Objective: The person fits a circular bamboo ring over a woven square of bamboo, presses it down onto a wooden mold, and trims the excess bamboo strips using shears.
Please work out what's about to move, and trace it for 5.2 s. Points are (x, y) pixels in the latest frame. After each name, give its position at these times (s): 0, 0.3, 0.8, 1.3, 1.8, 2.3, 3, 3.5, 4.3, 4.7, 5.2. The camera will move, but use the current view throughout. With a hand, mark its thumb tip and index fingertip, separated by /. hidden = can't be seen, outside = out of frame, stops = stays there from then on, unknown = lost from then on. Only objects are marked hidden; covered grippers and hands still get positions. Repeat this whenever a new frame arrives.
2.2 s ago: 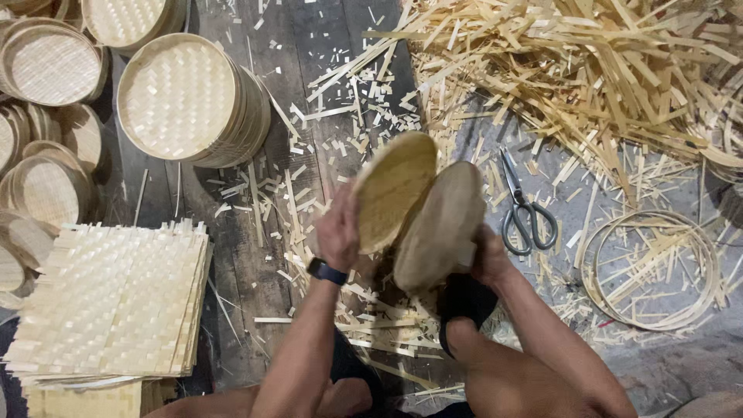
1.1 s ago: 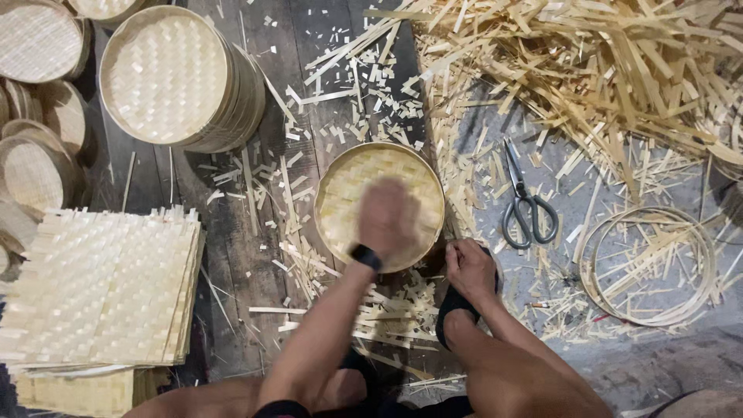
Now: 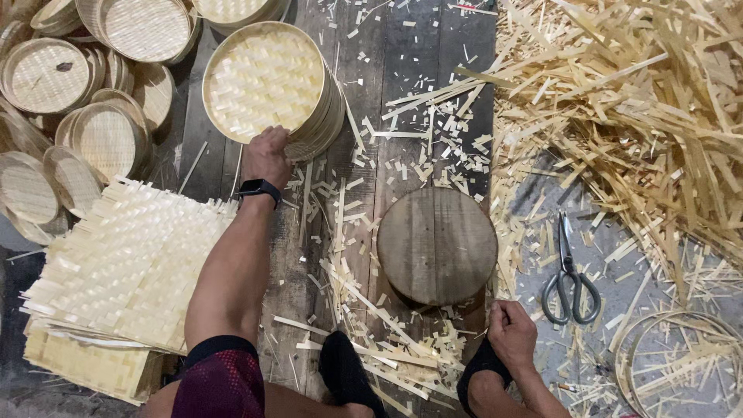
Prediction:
round woven bamboo tray: (265, 84) (266, 84) (291, 104) stops
woven bamboo sheet: (130, 265) (130, 265) (130, 265) (147, 258) (146, 251) (418, 262) (451, 245) (457, 238) (461, 248) stops
thin bamboo ring: (683, 369) (683, 369) (683, 369) (683, 369) (683, 369) (683, 369) (683, 369) (683, 369) outside (616, 383) outside
left hand: (273, 144)/(289, 139) (279, 146)/(290, 133) (238, 216)/(224, 187) (223, 299)/(183, 277) (170, 302)/(170, 279) (339, 325)/(365, 292) (389, 249)/(381, 243) (431, 288)/(442, 243) (440, 313)/(454, 266) (602, 342)/(657, 329) (483, 266)/(465, 340)
right hand: (495, 306)/(495, 305) (494, 306)/(495, 307) (499, 307)/(501, 306) (504, 303)/(505, 301) (505, 301)/(506, 300) (506, 299)/(505, 295) (503, 267)/(506, 263) (500, 260)/(507, 260) outside/(736, 415) (730, 406)/(735, 363) (486, 353)/(502, 345)

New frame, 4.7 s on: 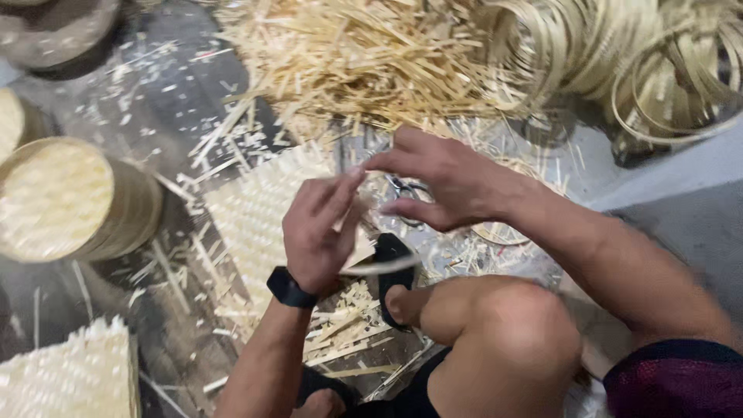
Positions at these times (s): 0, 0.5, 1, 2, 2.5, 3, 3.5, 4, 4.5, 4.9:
thin bamboo ring: (371, 226) (323, 314) (300, 262) (285, 233) (303, 231) (308, 230) (312, 231) (313, 230) (314, 234) (316, 236)
left hand: (356, 210)/(356, 178) (220, 209)/(266, 271) (194, 246)/(234, 239) (182, 237)/(197, 252) (246, 251)/(242, 250) (261, 257)/(253, 256) (266, 261)/(260, 260) (267, 260)/(263, 261) (277, 206)/(268, 195) (277, 193)/(277, 194)
right hand: (400, 190)/(382, 166) (263, 263)/(264, 249) (290, 173)/(292, 165) (339, 159)/(331, 181) (349, 206)/(351, 198) (351, 205)/(354, 198) (351, 204)/(356, 199) (355, 203)/(359, 199) (308, 296)/(292, 253) (315, 296)/(300, 262)

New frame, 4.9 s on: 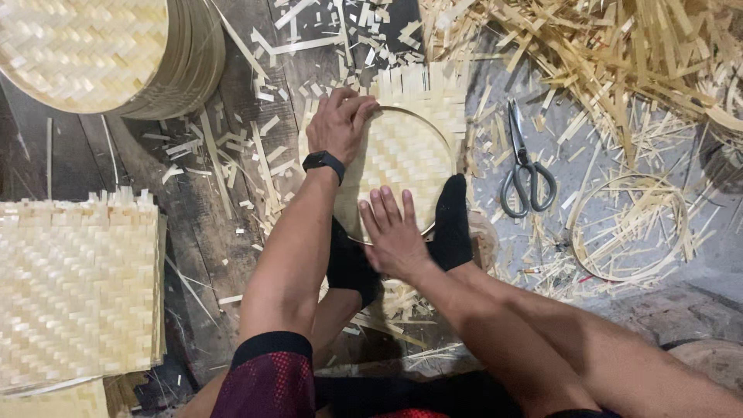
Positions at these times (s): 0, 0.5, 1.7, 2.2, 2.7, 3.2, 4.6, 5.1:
round wooden mold: hidden hidden hidden hidden hidden (367, 175) (390, 197) (393, 198)
woven bamboo sheet: (392, 163) (388, 174) (381, 187) (361, 174) (361, 174) (362, 182) (390, 194) (390, 196)
thin bamboo ring: (392, 174) (390, 181) (381, 187) (361, 175) (361, 175) (362, 200) hidden hidden
dark-handled metal shears: (522, 166) (522, 166) (522, 166) (522, 166) (522, 166) (522, 166) (472, 191) (461, 179)
left hand: (373, 104)/(370, 102) (382, 108)/(383, 97) (338, 117)/(334, 143) (270, 147)/(268, 149) (279, 185)/(277, 186) (244, 170)/(270, 163) (430, 204)/(372, 158) (425, 216)/(396, 161)
right hand: (366, 246)/(365, 202) (383, 151)/(388, 128) (420, 115)/(423, 132) (550, 128)/(541, 121) (459, 229)/(467, 219) (482, 167)/(464, 166) (468, 207)/(488, 187) (462, 193)/(488, 180)

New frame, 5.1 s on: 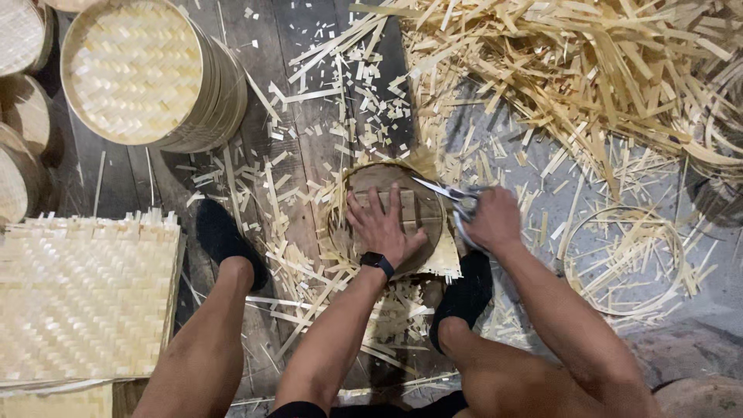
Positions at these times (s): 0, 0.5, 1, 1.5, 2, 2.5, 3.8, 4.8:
round wooden mold: (392, 216) (393, 218) (388, 222) (387, 226) stops
woven bamboo sheet: (395, 217) (391, 220) (382, 225) (382, 226) (385, 226) stops
dark-handled metal shears: (457, 199) (448, 186) (454, 193) (462, 192) (460, 191) (450, 189) (464, 188) (466, 186)
left hand: (424, 233)/(394, 182) (416, 244)/(405, 190) (409, 254)/(412, 202) (420, 242)/(377, 189) (411, 262)/(399, 199) (397, 275)/(414, 214) (408, 265)/(401, 207) (424, 239)/(371, 199)
right hand: (459, 212)/(485, 200) (449, 203)/(476, 194) (459, 209)/(476, 194) (474, 201)/(487, 204) (467, 205)/(488, 198) (450, 199)/(474, 193) (474, 192)/(483, 192) (471, 197)/(474, 185)

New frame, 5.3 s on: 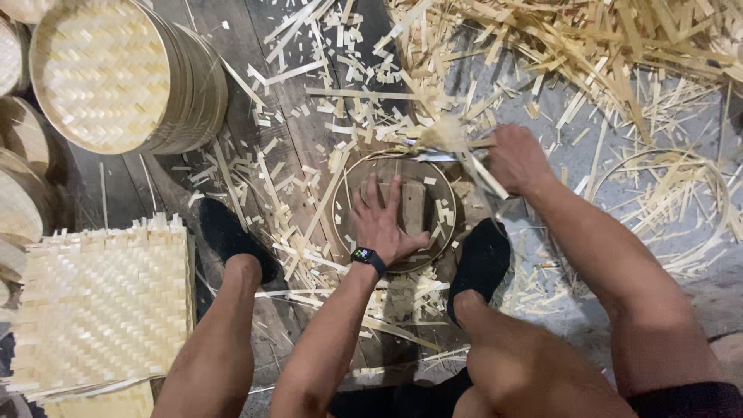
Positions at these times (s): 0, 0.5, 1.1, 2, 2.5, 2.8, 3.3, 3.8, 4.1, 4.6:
round wooden mold: (395, 211) (394, 214) (390, 212) (393, 221) (386, 216) (390, 215) (393, 192) (404, 175) (402, 183) (462, 179)
woven bamboo sheet: (395, 210) hidden hidden hidden hidden hidden hidden (384, 174) (380, 169) (370, 207)
thin bamboo ring: (395, 211) (394, 214) (388, 213) (391, 220) (387, 216) (389, 215) (391, 194) (391, 176) (389, 175) (370, 207)
dark-handled metal shears: (455, 156) (450, 162) (471, 157) (529, 139) stops
left hand: (425, 240)/(396, 175) (414, 256)/(414, 186) (397, 260)/(419, 193) (398, 159)/(374, 158) (327, 209)/(324, 210) (332, 209)/(330, 211) (368, 236)/(371, 236) (365, 217)/(366, 217) (355, 197)/(346, 174) (320, 222)/(318, 221)
right hand: (476, 158)/(500, 158) (470, 171)/(486, 166) (474, 156)/(491, 154) (441, 198)/(448, 201) (442, 216)/(447, 213) (445, 214)/(448, 211) (439, 216)/(440, 221) (403, 215)/(461, 141) (393, 210)/(450, 154) (480, 203)/(477, 160)

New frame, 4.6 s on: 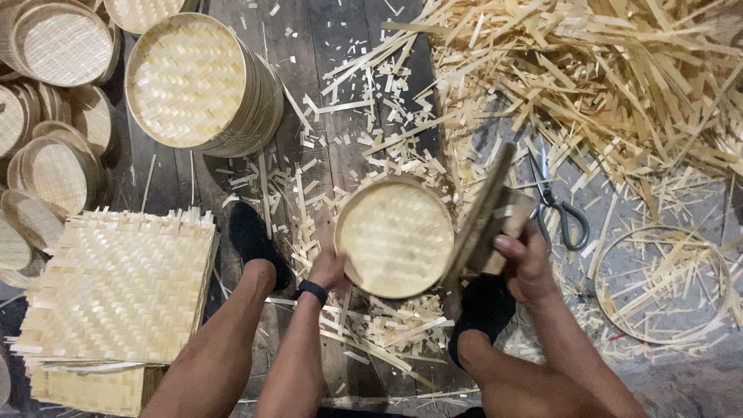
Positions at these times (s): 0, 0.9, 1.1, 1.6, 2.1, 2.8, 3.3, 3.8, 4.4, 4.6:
round woven bamboo tray: (186, 80) (178, 102) (137, 111) (123, 119) stops
round wooden mold: (490, 218) (518, 247) (516, 252) (418, 201) (374, 202) (374, 202) hidden hidden hidden hidden
woven bamboo sheet: (395, 238) outside stops
thin bamboo ring: (395, 238) outside stops
tall stack of bamboo trays: (211, 93) (205, 112) (167, 121) (156, 127) stops
woven bamboo sheet: (118, 288) (118, 288) (118, 288) (116, 280) (104, 287) (149, 236) (393, 217) (390, 214) (388, 222) (389, 222)
left hand: (343, 246)/(340, 245) (285, 134)/(285, 114) (254, 143)/(251, 123) (189, 284)/(162, 245) (190, 310)/(150, 298) (132, 299)/(119, 287) (377, 279)/(374, 268) (339, 224)/(334, 225) (382, 281)/(400, 249) (376, 265)/(404, 249)
right hand: (503, 243)/(502, 207) (550, 270)/(543, 245) (552, 279)/(536, 253) (463, 202)/(438, 198) (446, 257)/(440, 264) (448, 247)/(441, 250) (451, 224)/(461, 226) (445, 224)/(455, 229) (442, 234)/(451, 234) (442, 234)/(450, 233)

